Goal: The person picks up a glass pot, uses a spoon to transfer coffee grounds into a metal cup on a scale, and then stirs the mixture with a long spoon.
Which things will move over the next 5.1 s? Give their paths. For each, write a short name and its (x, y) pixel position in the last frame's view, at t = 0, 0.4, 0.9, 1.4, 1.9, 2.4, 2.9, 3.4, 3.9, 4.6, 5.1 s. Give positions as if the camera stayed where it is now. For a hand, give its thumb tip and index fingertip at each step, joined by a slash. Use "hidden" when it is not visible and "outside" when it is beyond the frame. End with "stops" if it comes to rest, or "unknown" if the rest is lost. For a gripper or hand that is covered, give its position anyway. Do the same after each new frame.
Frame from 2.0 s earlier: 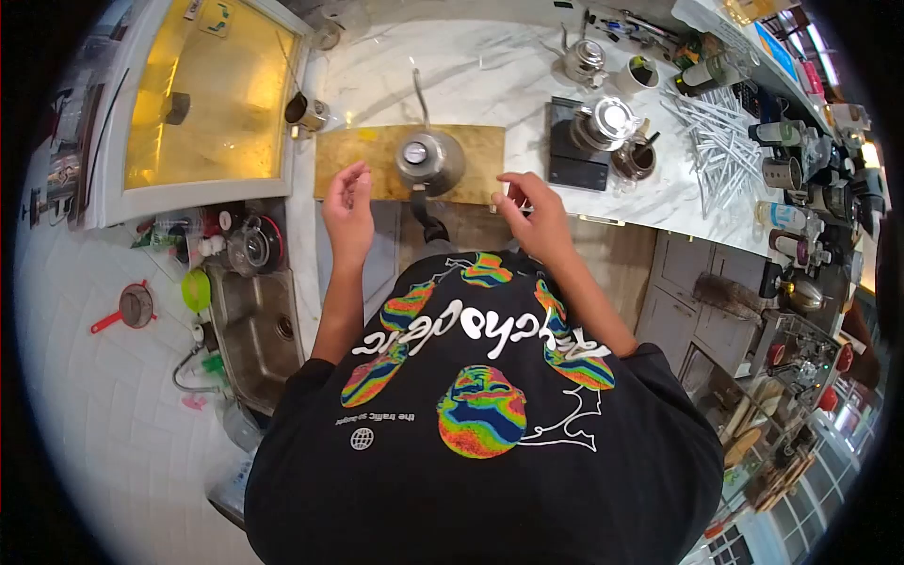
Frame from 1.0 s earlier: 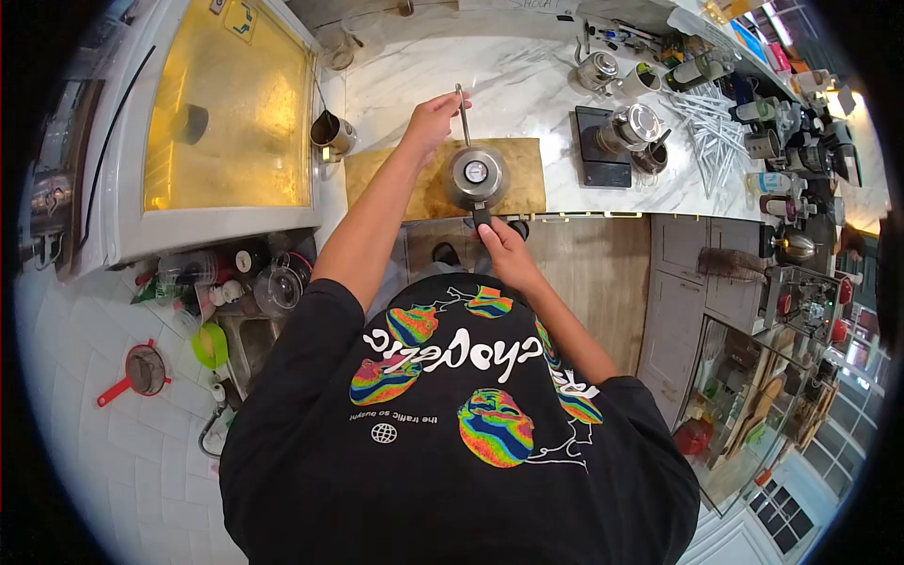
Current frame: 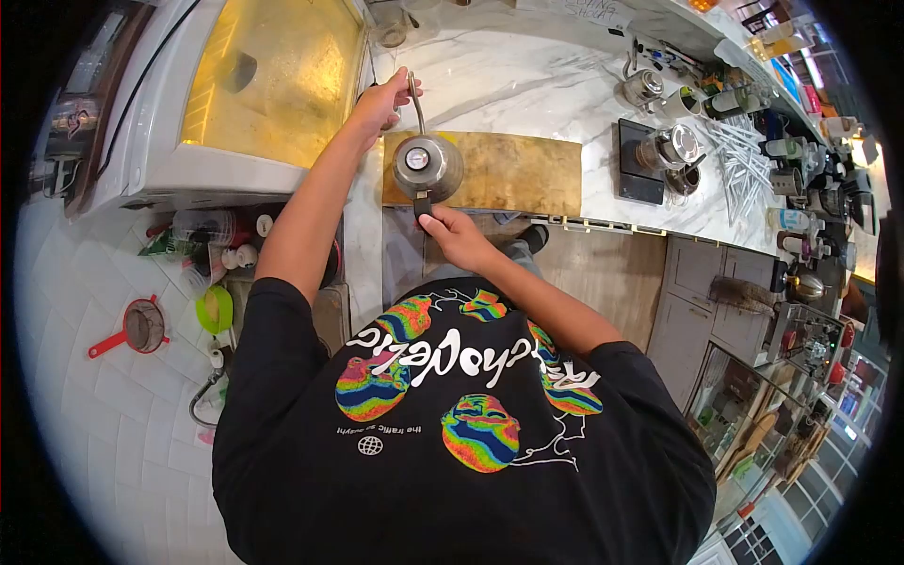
round steel lid: (684, 143) (684, 143) (684, 143) (684, 143) (684, 143) (684, 143) (681, 142) (670, 140) (727, 162) (685, 156) (692, 158)
left hand: (403, 66)/(421, 82) (411, 74)/(421, 88) (397, 75)/(409, 86) (357, 187)/(366, 176) (429, 231)/(420, 215) (598, 241)/(591, 230) (643, 164)/(634, 156) (652, 154)/(645, 146) (677, 160)/(668, 149) (721, 195)/(714, 183) (686, 193)/(671, 190)
right hand: (421, 218)/(420, 226) (422, 215)/(420, 224) (422, 212)/(422, 220) (490, 222)/(485, 217) (598, 259)/(594, 247) (690, 249)/(693, 238) (689, 164)/(699, 131) (682, 159)/(684, 128) (731, 163)/(739, 149) (694, 167)/(697, 148) (704, 161)/(707, 142)

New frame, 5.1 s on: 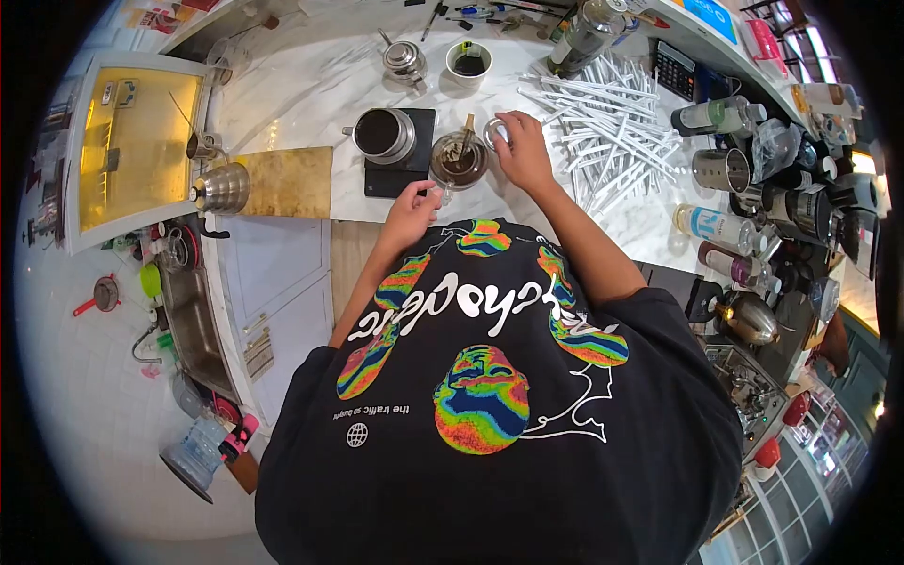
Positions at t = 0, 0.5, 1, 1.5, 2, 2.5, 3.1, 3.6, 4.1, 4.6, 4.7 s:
glass teapot of coffee grounds: (459, 160) (457, 163) (489, 161) (487, 157) (392, 166) (247, 167) (228, 160) (224, 145) (278, 118) (276, 126) (278, 127)
short steel spoon: (462, 147) (463, 147) (492, 164) (518, 202) (407, 234) (202, 246) (171, 247) (190, 218) (279, 143) (391, 131) (375, 136)
left hand: (437, 186)/(435, 181) (454, 178)/(458, 195) (466, 179)/(470, 200) (451, 205)/(454, 216) (375, 230)/(373, 237) (247, 232)/(257, 219) (225, 219)/(224, 204) (223, 202)/(223, 208) (269, 163)/(267, 182) stops
right hand: (495, 136)/(498, 110) (464, 147)/(465, 140) (501, 176)/(495, 164) (540, 250)/(544, 228) (430, 298)/(423, 265) (214, 294)/(204, 264) (173, 283)/(172, 262) (199, 241)/(192, 231) (292, 134)/(291, 128) (412, 135)/(408, 126) (383, 146)/(378, 139)

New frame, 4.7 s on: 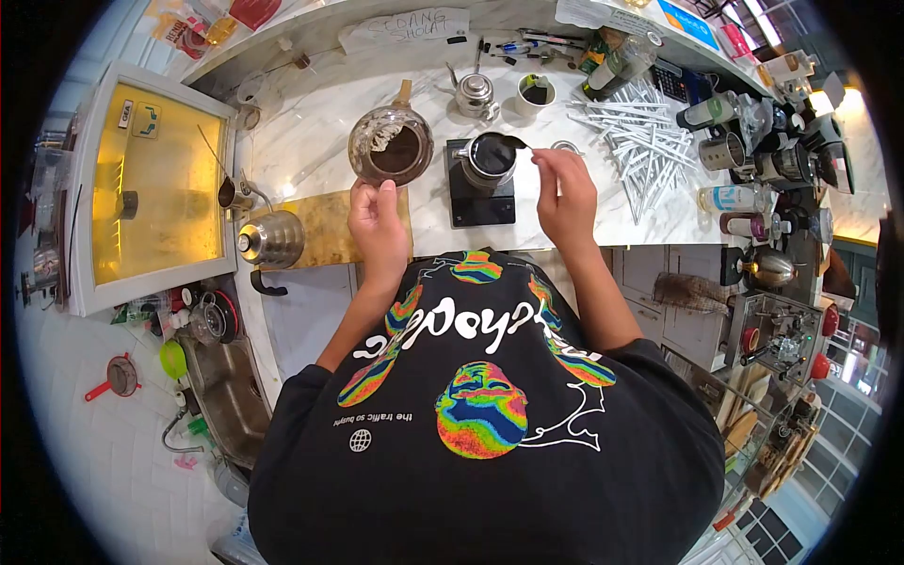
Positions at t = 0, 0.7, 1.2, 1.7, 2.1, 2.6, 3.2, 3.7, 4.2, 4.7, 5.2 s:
glass teapot of coffee grounds: (391, 145) (420, 180) (398, 182) (396, 166) (420, 131) (416, 124) (414, 136) (408, 162) (407, 155) (428, 152) (451, 146)
short steel spoon: (531, 148) (451, 224) (426, 231) (423, 221) (443, 162) (492, 141) (537, 138) (422, 212) (436, 202) (451, 202) (495, 164)
left hand: (388, 183)/(389, 204) (411, 233)/(397, 242) (389, 239)/(379, 244) (387, 226)/(375, 235) (413, 181)/(400, 200) (411, 162)/(404, 184) (404, 172)/(396, 196) (391, 221)/(380, 228) (400, 212)/(384, 217) (414, 206)/(404, 216) (435, 190)/(423, 207)
right hand: (545, 157)/(540, 150) (475, 247)/(475, 233) (443, 264)/(441, 246) (439, 246)/(435, 229) (486, 149)/(465, 150) (538, 136)/(515, 133) (552, 162)/(546, 149) (449, 237)/(442, 225) (459, 232)/(455, 217) (478, 220)/(471, 208) (540, 164)/(516, 156)

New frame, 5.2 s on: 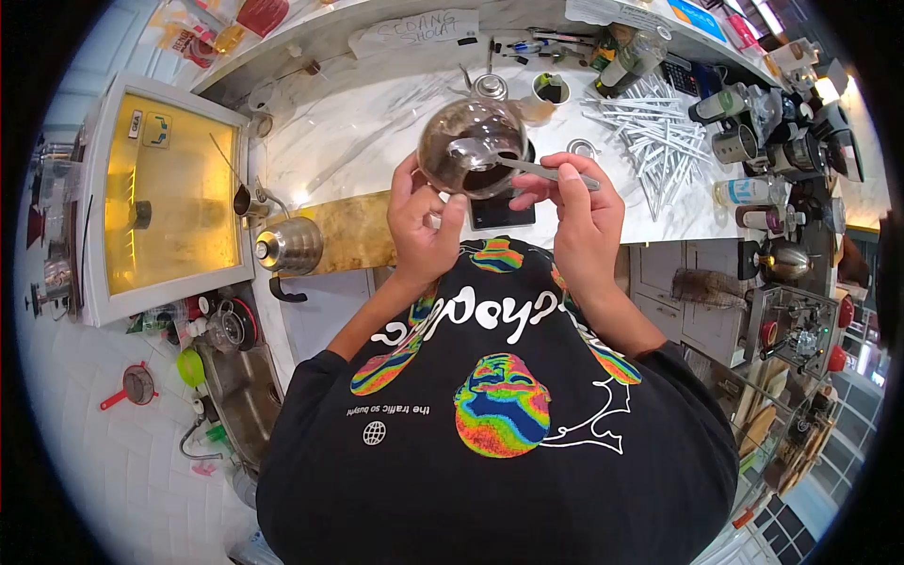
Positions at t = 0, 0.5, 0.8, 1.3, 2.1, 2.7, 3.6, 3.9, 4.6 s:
glass teapot of coffee grounds: (473, 147) (439, 122) (450, 120) (472, 143) (457, 157) (477, 157) (427, 133) (446, 132) (510, 154)
short steel spoon: (520, 164) (567, 146) (561, 136) (512, 199) (503, 206) (509, 187) (535, 144) (561, 127) (534, 194)
left hand: (459, 192)/(446, 209) (433, 161)/(430, 183) (442, 162)/(437, 185) (460, 197)/(443, 213) (450, 212)/(438, 223) (464, 208)/(447, 227) (424, 171)/(435, 193) (451, 173)/(453, 195) (519, 203)/(504, 222)
right hand: (565, 163)/(540, 155) (600, 159)/(588, 149) (581, 165)/(577, 148) (544, 224)/(547, 203) (528, 232)/(522, 214) (552, 181)/(523, 181) (564, 149)/(558, 137) (608, 141)/(604, 126) (600, 207)/(603, 189)

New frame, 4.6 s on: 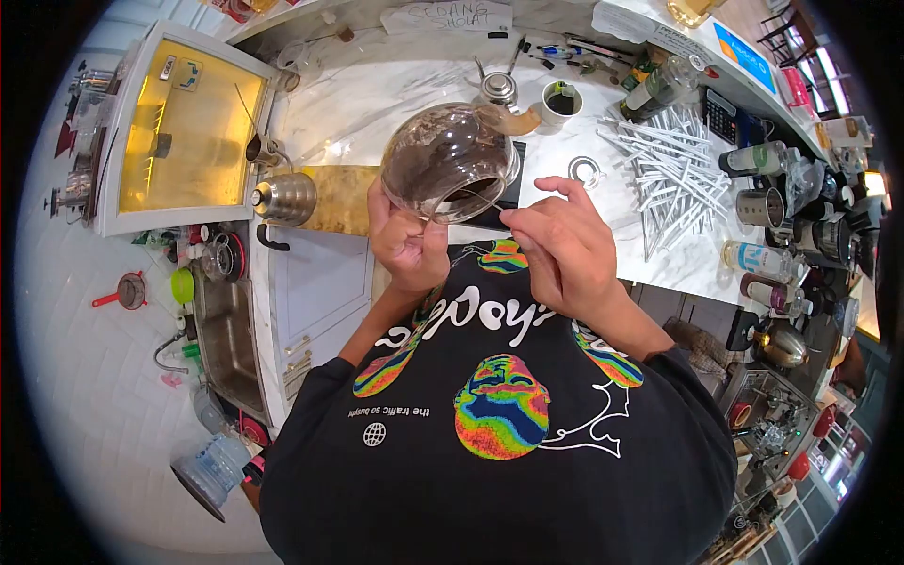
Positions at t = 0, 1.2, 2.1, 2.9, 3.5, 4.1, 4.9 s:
glass teapot of coffee grounds: (448, 160) (462, 148) (437, 127) (452, 128) (402, 91) (439, 105) (437, 107)
short steel spoon: (489, 202) (505, 190) (538, 145) (491, 140) (431, 72) stops
left hand: (444, 210)/(429, 225) (454, 200)/(437, 214) (435, 169)/(425, 191) (438, 166)/(430, 188) (385, 111)/(384, 130) (424, 113)/(424, 118) (402, 138)/(397, 142)
right hand: (517, 232)/(510, 214) (533, 214)/(527, 201) (583, 146)/(562, 140) (512, 154)/(505, 139) (536, 175)/(546, 141) (542, 144)/(550, 119) (543, 163)/(552, 137)

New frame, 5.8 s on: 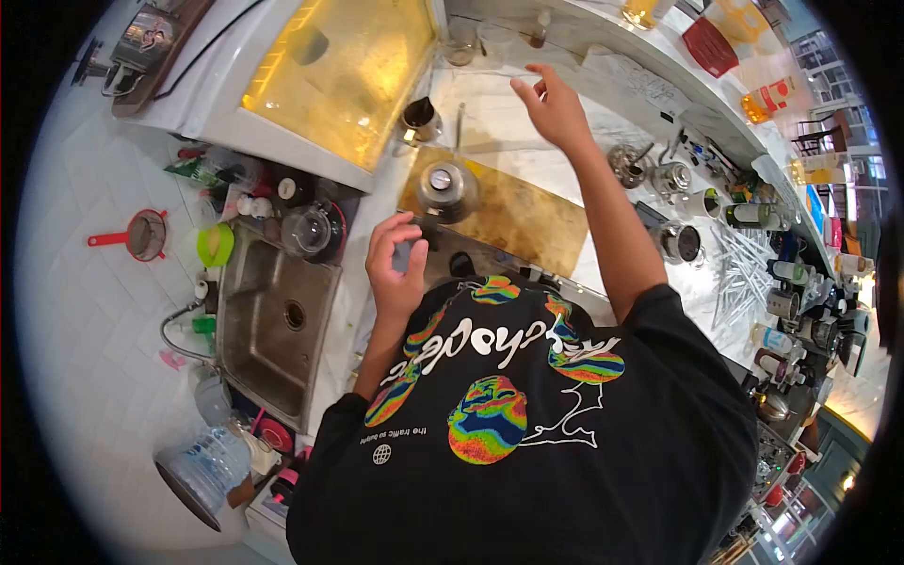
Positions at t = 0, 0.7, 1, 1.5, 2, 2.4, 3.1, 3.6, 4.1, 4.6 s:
long twisted bar spoon: (417, 62) (417, 62) (436, 71) (442, 74) (475, 103) (554, 152) (735, 303) (723, 297) (724, 289) (727, 282)
left hand: (424, 238)/(417, 230) (357, 253)/(357, 248) (362, 249)/(361, 244) (356, 249)/(356, 244) (380, 232)/(380, 228) (435, 232)/(432, 225) (658, 259)/(658, 241) (679, 236)/(680, 221) stops
right hand: (511, 81)/(528, 67) (412, 52)/(420, 53) (419, 46)/(436, 42) (429, 72)/(434, 79) (510, 99)/(498, 99) (639, 184)/(611, 172) (750, 341)/(750, 329) (732, 324)/(739, 316) (735, 312)/(741, 305) (739, 306)/(745, 298)

